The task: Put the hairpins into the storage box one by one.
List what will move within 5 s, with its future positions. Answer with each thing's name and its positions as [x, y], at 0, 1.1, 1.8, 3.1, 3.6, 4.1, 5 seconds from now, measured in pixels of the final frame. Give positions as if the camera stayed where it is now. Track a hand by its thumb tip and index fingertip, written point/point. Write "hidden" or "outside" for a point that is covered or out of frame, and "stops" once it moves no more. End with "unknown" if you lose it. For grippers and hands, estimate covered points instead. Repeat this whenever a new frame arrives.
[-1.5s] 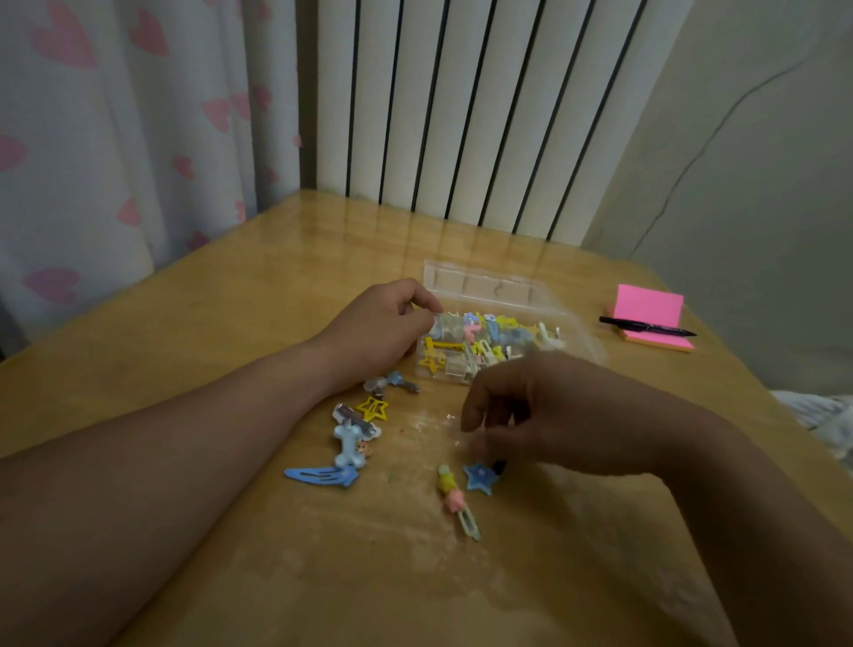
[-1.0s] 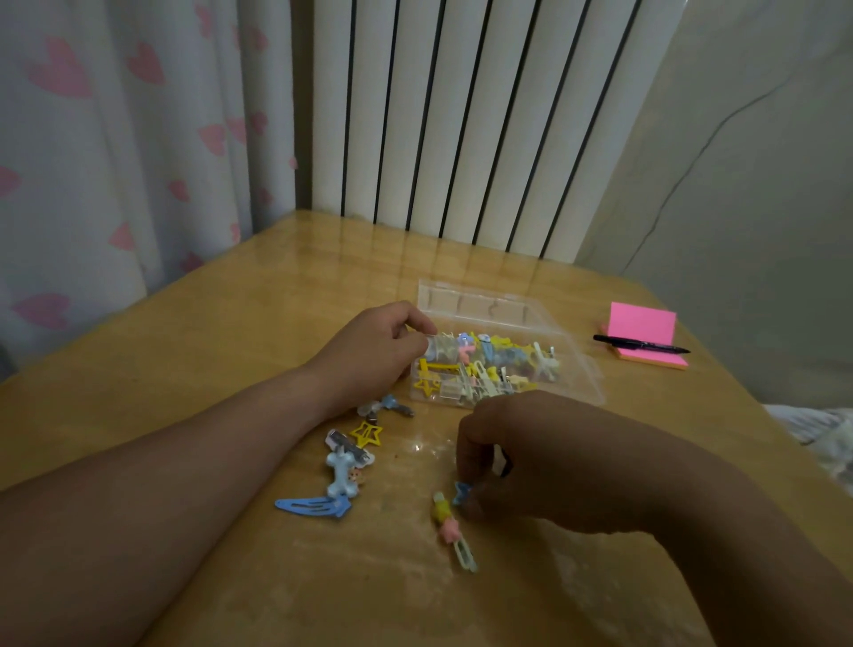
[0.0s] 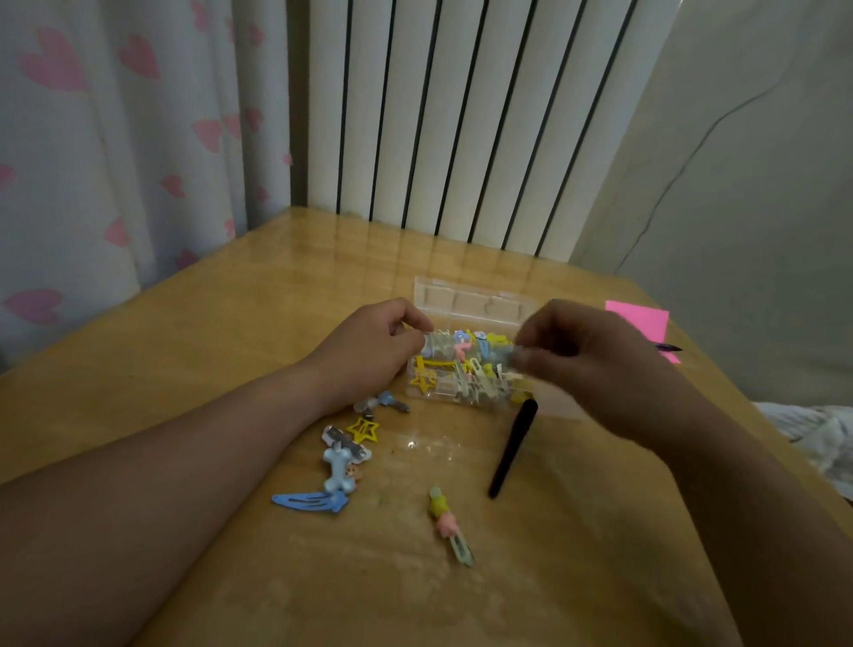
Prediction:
blue star hair clip: [504, 358] hidden hidden hidden [540, 380] stops
small metal hair clip with blue ornament: [389, 400] [389, 400] [470, 327] hidden hidden hidden hidden
small translucent white hair clip: [365, 406] [365, 406] [365, 406] [365, 406] [371, 407] [407, 411] hidden
left hand: [417, 335]/[430, 333] [413, 323]/[431, 331] [418, 327]/[434, 330] [411, 327]/[431, 326] [399, 331]/[425, 326] stops
right hand: [516, 357]/[520, 351] [465, 369]/[460, 368] [482, 346]/[486, 346] [462, 364]/[470, 381] [398, 421]/[354, 383] [409, 422]/[394, 389] [566, 362]/[557, 358]

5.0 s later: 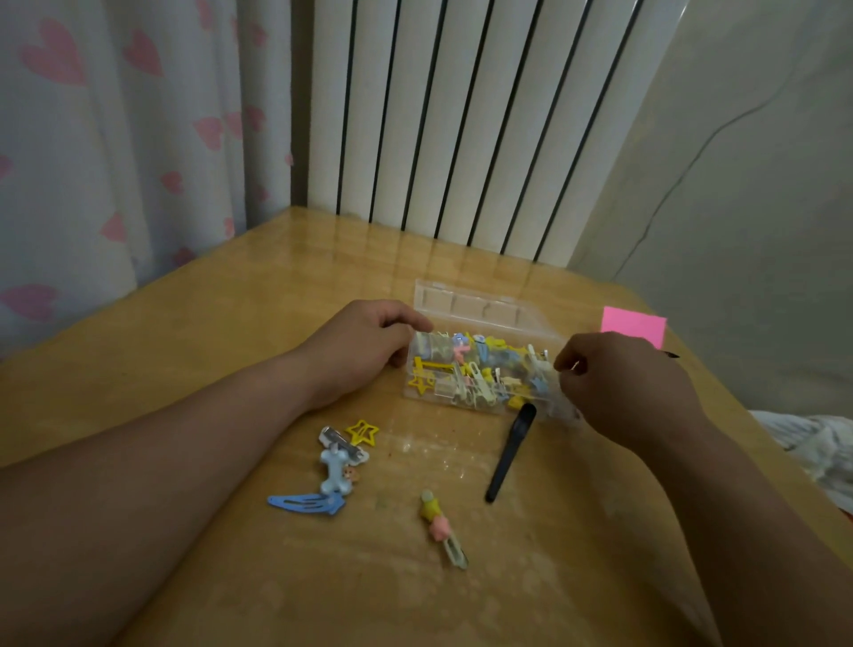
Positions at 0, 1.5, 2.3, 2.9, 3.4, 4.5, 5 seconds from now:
yellow star hair clip: [363, 434] [445, 354] [419, 366] stops
white and silver hair clip: [343, 444] [343, 444] [343, 444] [342, 439] [355, 440] [502, 341] hidden
left hand: [403, 333]/[431, 332] [409, 330]/[431, 333] [412, 331]/[430, 333] [411, 333]/[429, 335] [424, 335]/[432, 330] stops
right hand: [565, 367]/[555, 363] [450, 357]/[442, 342] [435, 378]/[421, 373] [362, 440]/[358, 424] [376, 433]/[375, 432] [499, 339]/[504, 352] [445, 344]/[464, 384]

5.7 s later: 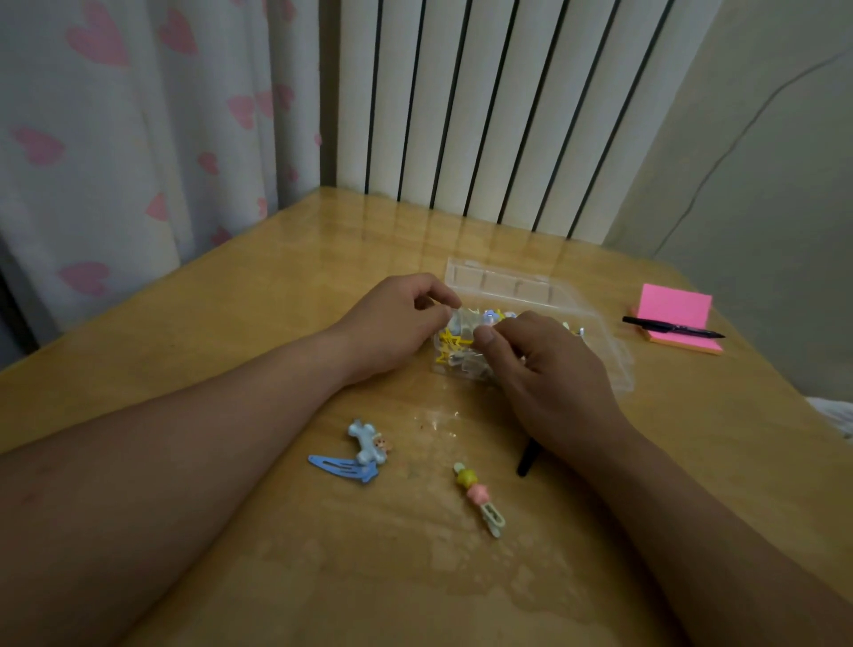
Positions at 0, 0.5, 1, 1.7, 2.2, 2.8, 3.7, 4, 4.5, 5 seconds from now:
yellow and pink hair clip: [478, 496] [478, 496] [478, 496] [581, 306] hidden hidden hidden hidden hidden hidden
right hand: [485, 329]/[492, 364] [545, 311]/[537, 309] [460, 421]/[480, 433] [585, 294]/[580, 307] [527, 339]/[543, 347] [526, 337]/[543, 349] [388, 433]/[364, 397] [371, 454]/[356, 436] [397, 444]/[408, 432] [559, 340]/[572, 341]

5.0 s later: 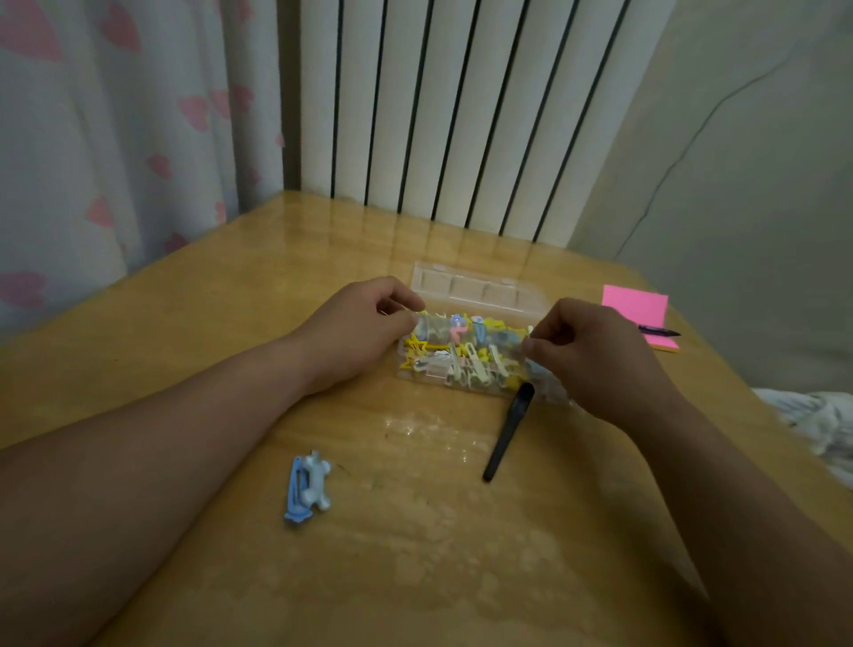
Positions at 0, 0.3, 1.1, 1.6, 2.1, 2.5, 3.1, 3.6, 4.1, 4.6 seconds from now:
pale blue bone hair clip: [316, 482] [316, 482] [316, 482] [329, 457] [341, 466] [406, 410] [578, 317] hidden hidden hidden
right hand: [524, 342]/[536, 343] [512, 340]/[523, 360] [414, 368]/[426, 392] [338, 459]/[319, 442] [346, 468]/[353, 453] [400, 414]/[393, 392] [575, 308]/[587, 308] [532, 350]/[550, 349] [533, 336]/[554, 369] [494, 326]/[500, 341]

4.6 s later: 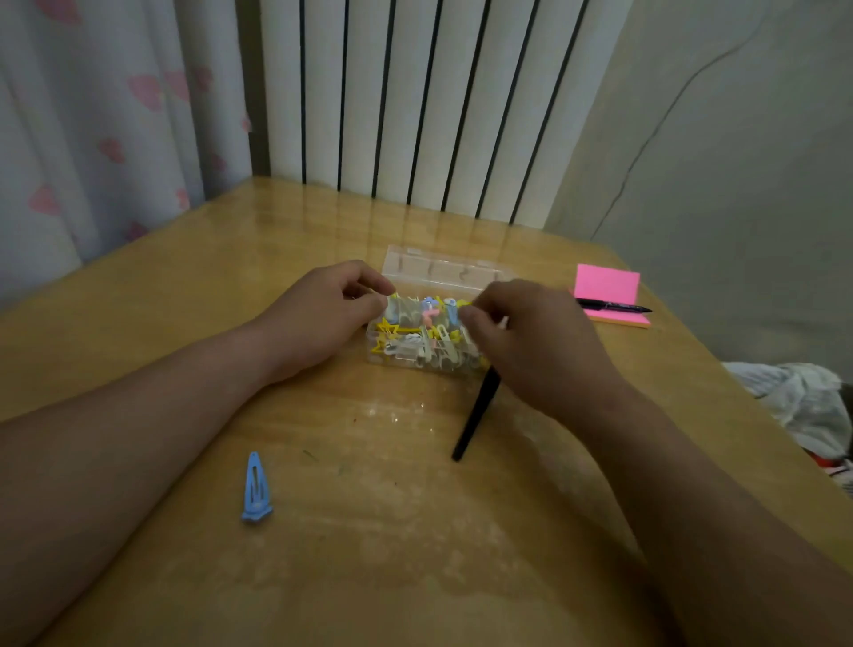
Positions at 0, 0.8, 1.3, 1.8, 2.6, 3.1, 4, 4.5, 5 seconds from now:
blue snap hair clip: [256, 488] [339, 441] [343, 421] [535, 314] [526, 360] stops
long black hair clip: [476, 414] [476, 414] [476, 414] [476, 414] [476, 414] [474, 414] [545, 243] [481, 323] [482, 329]
right hand: [462, 306]/[469, 322] [316, 456]/[316, 442] [366, 423]/[361, 421] [537, 304]/[538, 297] [545, 307]/[545, 310] [488, 384]/[460, 374] [535, 253]/[537, 244] [503, 324]/[486, 316] [497, 327]/[494, 319]

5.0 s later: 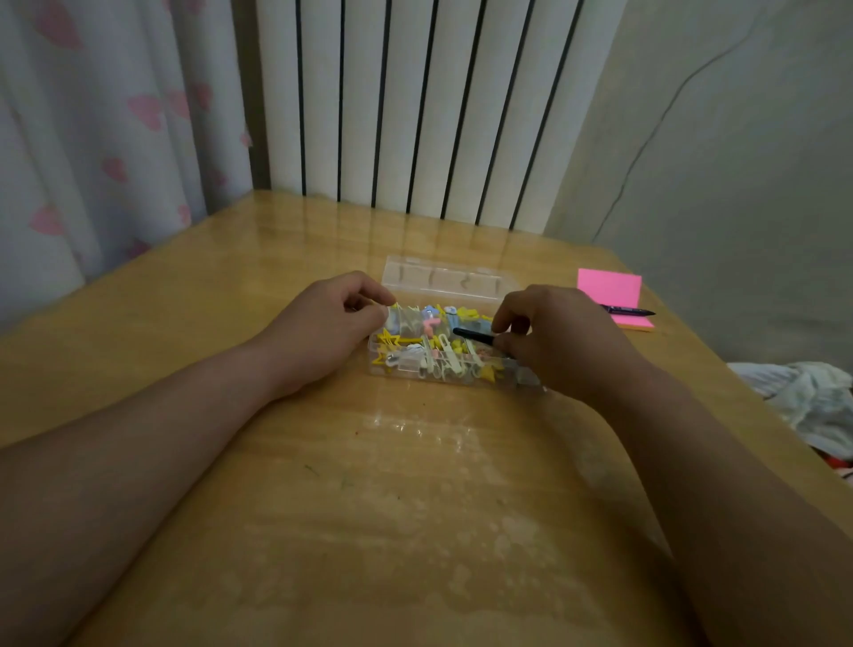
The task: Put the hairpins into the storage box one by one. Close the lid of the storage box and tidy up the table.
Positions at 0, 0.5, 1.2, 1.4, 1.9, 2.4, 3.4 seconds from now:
long black hair clip: [482, 337] [482, 341] [498, 348] stops
clear plastic storage box with hinged lid: [452, 326] [452, 326] [452, 326] [452, 326] [465, 323] [473, 306] [382, 310]
left hand: [382, 309]/[395, 303] [383, 309]/[394, 304] [373, 279]/[371, 258] [357, 247]/[360, 245] [394, 273]/[396, 281] [374, 255]/[395, 255] [359, 340]/[345, 280]
right hand: [498, 335]/[494, 326] [491, 329]/[501, 334] [566, 295]/[557, 302] [556, 291]/[549, 306] [534, 299]/[536, 292] [561, 281]/[541, 274] [430, 356]/[457, 313]

